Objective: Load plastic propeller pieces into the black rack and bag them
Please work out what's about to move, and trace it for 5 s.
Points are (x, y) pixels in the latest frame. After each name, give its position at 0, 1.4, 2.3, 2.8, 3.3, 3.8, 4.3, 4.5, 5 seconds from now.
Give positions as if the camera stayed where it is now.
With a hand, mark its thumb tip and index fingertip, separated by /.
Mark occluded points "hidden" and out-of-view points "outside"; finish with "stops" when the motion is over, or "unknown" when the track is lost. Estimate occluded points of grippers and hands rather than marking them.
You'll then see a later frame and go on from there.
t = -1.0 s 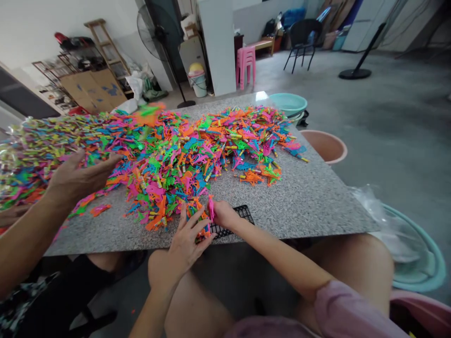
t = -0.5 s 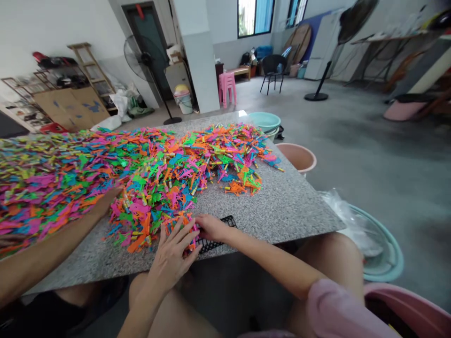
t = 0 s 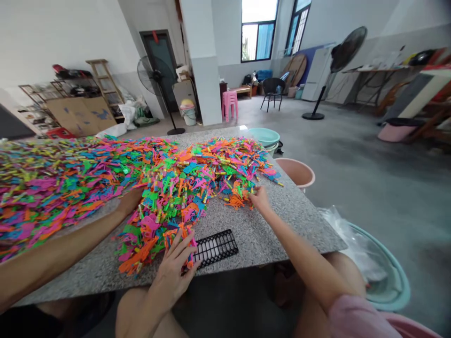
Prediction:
black plastic rack: (208, 251) (153, 326) outside (187, 268) (202, 257) (192, 278) (182, 270) (181, 271) (188, 248)
heap of colorful propeller pieces: (194, 183) (201, 188) (213, 183) (207, 179) (211, 181) (217, 180) (206, 185) stops
green and blue propeller pieces: hidden hidden hidden hidden hidden hidden (197, 241) (201, 238) (190, 248)
left hand: (193, 258)/(197, 253) outside outside (162, 280)/(165, 272) (189, 265)/(190, 258) (170, 295)/(178, 286) (161, 285)/(166, 280) (161, 287)/(167, 279) (177, 264)/(178, 258)
right hand: (249, 191)/(249, 185) (220, 258)/(206, 262) (163, 261)/(157, 249) (241, 227)/(225, 227) (247, 223)/(236, 219) (187, 232)/(179, 229) (187, 236)/(190, 237) (195, 229)/(196, 232) (187, 265)/(188, 259)

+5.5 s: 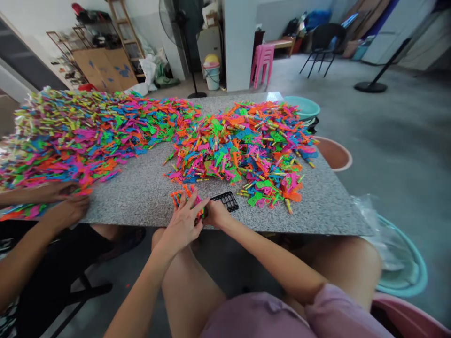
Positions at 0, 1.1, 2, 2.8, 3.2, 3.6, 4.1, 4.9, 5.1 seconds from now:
black plastic rack: (213, 206) (210, 212) (207, 211) (208, 211) (206, 212) (209, 209) (210, 209) (206, 207) (206, 213)
green and pink propeller pieces: hidden (265, 213) (195, 202) (196, 205) (196, 203) (197, 205) hidden hidden hidden
blue propeller piece: hidden (253, 192) (253, 192) (255, 202) (226, 202) (212, 207) (202, 209) (197, 210) (201, 212)
left hand: (199, 218)/(207, 198) (199, 218)/(201, 207) (197, 215)/(203, 203) (199, 213)/(203, 205) (200, 213)/(204, 205) (198, 213)/(203, 203) (198, 214)/(203, 198) (198, 215)/(202, 207) (200, 213)/(201, 208)
right hand: (204, 220)/(204, 215) (281, 215)/(278, 211) (198, 206)/(193, 202) (257, 215)/(261, 213) (230, 218)/(235, 212) (201, 222)/(205, 220) (205, 220)/(205, 215) (202, 224)/(201, 216) (231, 209)/(229, 199)

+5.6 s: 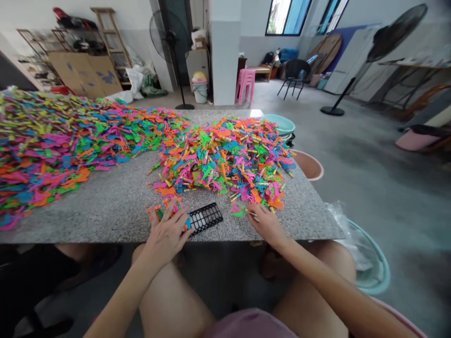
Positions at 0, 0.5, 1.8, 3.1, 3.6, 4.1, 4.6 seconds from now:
blue propeller piece: (188, 223) (186, 223) (188, 221) (183, 224) (187, 226) (186, 222) (180, 227)
green propeller piece: (240, 212) (222, 209) (191, 225) hidden hidden hidden hidden
left hand: (190, 227)/(190, 221) (188, 233)/(188, 227) (183, 222)/(188, 205) (176, 216)/(178, 199) (183, 218)/(188, 215) (188, 230)/(184, 214) (189, 235)/(184, 216)
right hand: (249, 212)/(245, 213) (220, 218)/(216, 216) (195, 233)/(191, 222) (191, 229)/(180, 215) (209, 229)/(197, 208) (279, 197)/(270, 187) (238, 213)/(239, 205)

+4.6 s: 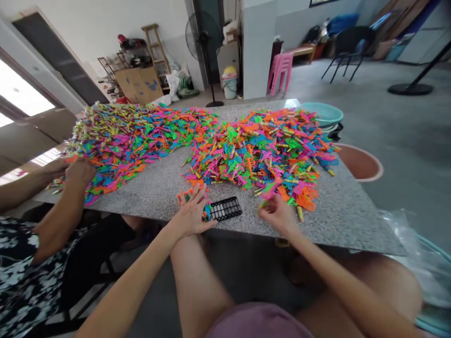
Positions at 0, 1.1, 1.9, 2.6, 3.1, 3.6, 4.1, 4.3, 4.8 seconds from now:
black plastic rack: (216, 211) (214, 207) (225, 215) (223, 214) (224, 216) (227, 216) stops
pink and green propeller pieces: (268, 194) (207, 211) (219, 212) (219, 215) hidden hidden hidden hidden hidden
orange propeller piece: hidden (303, 196) (303, 204) (224, 197) (224, 202) (222, 203) (222, 202) hidden hidden
pink and orange propeller pieces: hidden hidden hidden hidden hidden (280, 190) (234, 219) (224, 213) (223, 211)
left hand: (215, 221)/(211, 204) (216, 216)/(214, 206) (222, 223)/(224, 215) (222, 221)/(223, 215) (222, 221)/(223, 213) (221, 221)/(225, 213) (223, 221)/(227, 211) (221, 220)/(226, 206) (224, 222)/(225, 210)
right hand: (263, 207)/(264, 200) (219, 224)/(217, 213) (300, 217)/(299, 219) (223, 205)/(222, 200) (247, 209)/(239, 199) (285, 196)/(282, 196) (229, 225)/(227, 223) (229, 224)/(226, 221) (270, 219)/(260, 207)

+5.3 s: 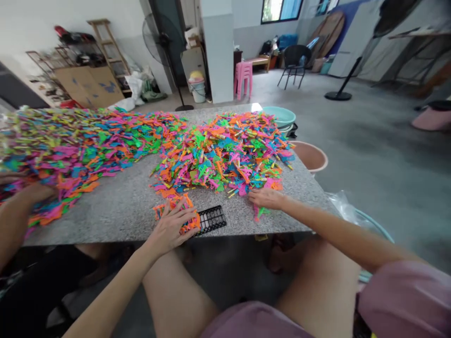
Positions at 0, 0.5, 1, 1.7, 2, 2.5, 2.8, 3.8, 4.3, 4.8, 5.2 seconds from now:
pink and green propeller pieces: (259, 211) (206, 202) (196, 213) hidden hidden hidden hidden hidden hidden hidden hidden
orange propeller piece: hidden (271, 183) (271, 183) (259, 203) (234, 207) (209, 221) (199, 218) (202, 217) (197, 215) hidden hidden
pink and orange propeller pieces: hidden hidden hidden (271, 189) (271, 189) (271, 189) (271, 189) (271, 189) (257, 201) (206, 205) (200, 207)
left hand: (197, 230)/(197, 217) (196, 230)/(198, 218) (195, 231)/(200, 217) (199, 232)/(201, 214) (199, 230)/(201, 215) (198, 229)/(200, 217) (195, 228)/(200, 205) (203, 227)/(201, 213) (200, 227)/(202, 216) stops
right hand: (256, 199)/(254, 204) (200, 212)/(199, 208) (200, 216)/(193, 209) (259, 222)/(259, 220) (230, 224)/(233, 224) (208, 228)/(207, 227) (204, 224)/(201, 222) (268, 201)/(272, 199) (240, 211)/(244, 209) (204, 209)/(202, 208) (201, 206)/(199, 205)

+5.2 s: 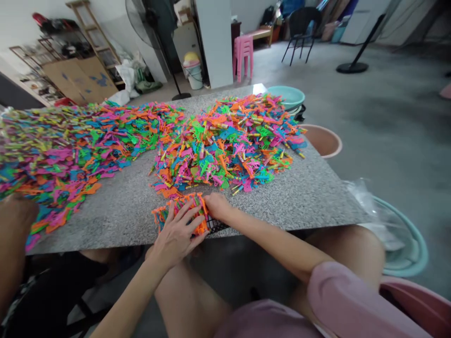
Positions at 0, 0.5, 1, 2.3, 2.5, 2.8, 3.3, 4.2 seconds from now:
green propeller piece: (264, 176) (266, 176) (246, 209) (205, 221) (206, 219) (205, 221) (206, 219) (205, 225)
blue propeller piece: hidden hidden (250, 202) (234, 209) (222, 202) (204, 207) (200, 200) (199, 201)
right hand: (205, 206)/(203, 205) (274, 172)/(266, 168) (241, 213)/(242, 212) (234, 217)/(234, 217) (214, 210)/(211, 206) (206, 205)/(203, 203) (227, 189)/(226, 180) (249, 189)/(245, 193)

